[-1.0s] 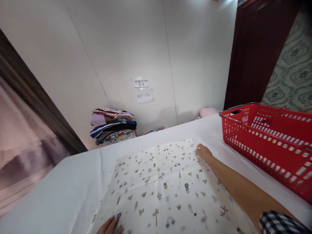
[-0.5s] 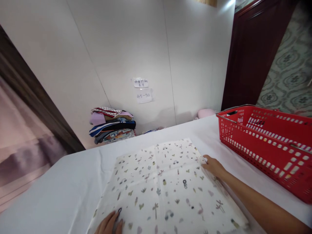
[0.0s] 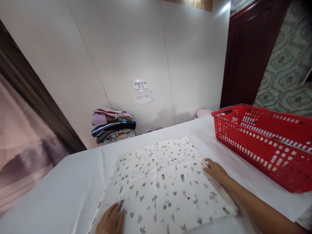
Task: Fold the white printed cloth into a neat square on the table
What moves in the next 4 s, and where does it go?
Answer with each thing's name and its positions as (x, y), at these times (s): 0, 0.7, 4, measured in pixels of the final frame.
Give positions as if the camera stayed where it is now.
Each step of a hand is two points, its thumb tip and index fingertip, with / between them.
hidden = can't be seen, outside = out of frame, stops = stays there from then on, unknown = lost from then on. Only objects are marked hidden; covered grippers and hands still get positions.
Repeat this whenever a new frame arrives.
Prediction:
white printed cloth: (162, 181) (159, 188) (145, 125)
left hand: (122, 214)/(120, 205) (156, 222)/(154, 210) unknown
right hand: (206, 168)/(204, 160) (217, 186)/(213, 173) (202, 105)/(199, 99)

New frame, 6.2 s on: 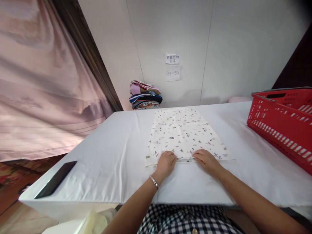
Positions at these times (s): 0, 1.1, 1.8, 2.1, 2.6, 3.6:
right hand: (196, 157)/(192, 158) (197, 160)/(192, 159) (205, 159)/(198, 157) (214, 159)/(207, 156) (215, 159)/(208, 159) (225, 162)/(222, 158)

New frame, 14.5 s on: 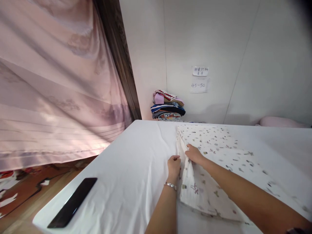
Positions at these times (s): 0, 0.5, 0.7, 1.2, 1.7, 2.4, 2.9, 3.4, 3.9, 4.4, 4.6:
white printed cloth: (218, 166) (219, 166) (219, 166) (219, 166) (215, 166) (210, 166) (209, 167) (216, 167) (222, 169) (222, 169) (224, 171)
left hand: (179, 159)/(180, 156) (180, 159)/(182, 157) (180, 158)/(182, 157) (182, 157)/(182, 157) (181, 158)/(181, 160) (177, 158)/(178, 161) (176, 159)/(177, 161) (178, 161)/(179, 161) (182, 167)/(183, 165) (188, 175)/(186, 175) (189, 175)/(187, 175)
right hand: (188, 152)/(186, 148) (183, 158)/(182, 154) (183, 159)/(181, 157) (184, 162)/(181, 162) (191, 177)/(185, 167) (222, 159)/(222, 152) (235, 155)/(237, 150) (267, 179)/(269, 175) (290, 192)/(291, 191) (291, 198)/(287, 189) (265, 192)/(257, 179)

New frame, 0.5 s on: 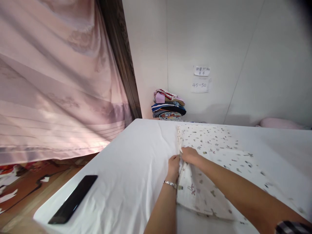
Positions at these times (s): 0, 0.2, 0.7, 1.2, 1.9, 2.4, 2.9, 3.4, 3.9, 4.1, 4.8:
white printed cloth: (219, 166) (219, 166) (220, 166) (216, 165) (211, 166) (210, 167) (216, 167) (222, 169) (223, 169) (225, 171) (237, 175)
left hand: (181, 158)/(183, 157) (180, 157)/(183, 156) (183, 156)/(183, 157) (181, 157)/(181, 160) (178, 157)/(178, 161) (177, 158)/(177, 160) (178, 160)/(179, 161) (182, 166)/(184, 164) (188, 175)/(187, 175) (189, 174)/(187, 175) (196, 185)/(191, 174)
right hand: (184, 157)/(182, 153) (183, 158)/(182, 156) (185, 161)/(181, 161) (191, 176)/(186, 167) (222, 159)/(223, 152) (236, 156)/(237, 151) (267, 179)/(269, 176) (290, 193)/(291, 192) (291, 198)/(287, 190) (265, 193)/(257, 179) (194, 181)/(192, 178)

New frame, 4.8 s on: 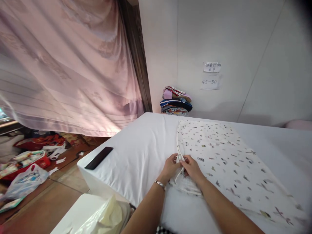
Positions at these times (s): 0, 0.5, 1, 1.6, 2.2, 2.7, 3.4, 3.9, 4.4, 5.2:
left hand: (182, 163)/(181, 156) (179, 160)/(176, 157) (176, 161)/(177, 161) (176, 159)/(176, 159) (179, 161)/(179, 159) (180, 162)/(183, 160) (177, 161)/(175, 161) (173, 161)/(174, 155) (173, 160)/(173, 152) (174, 159)/(171, 153)

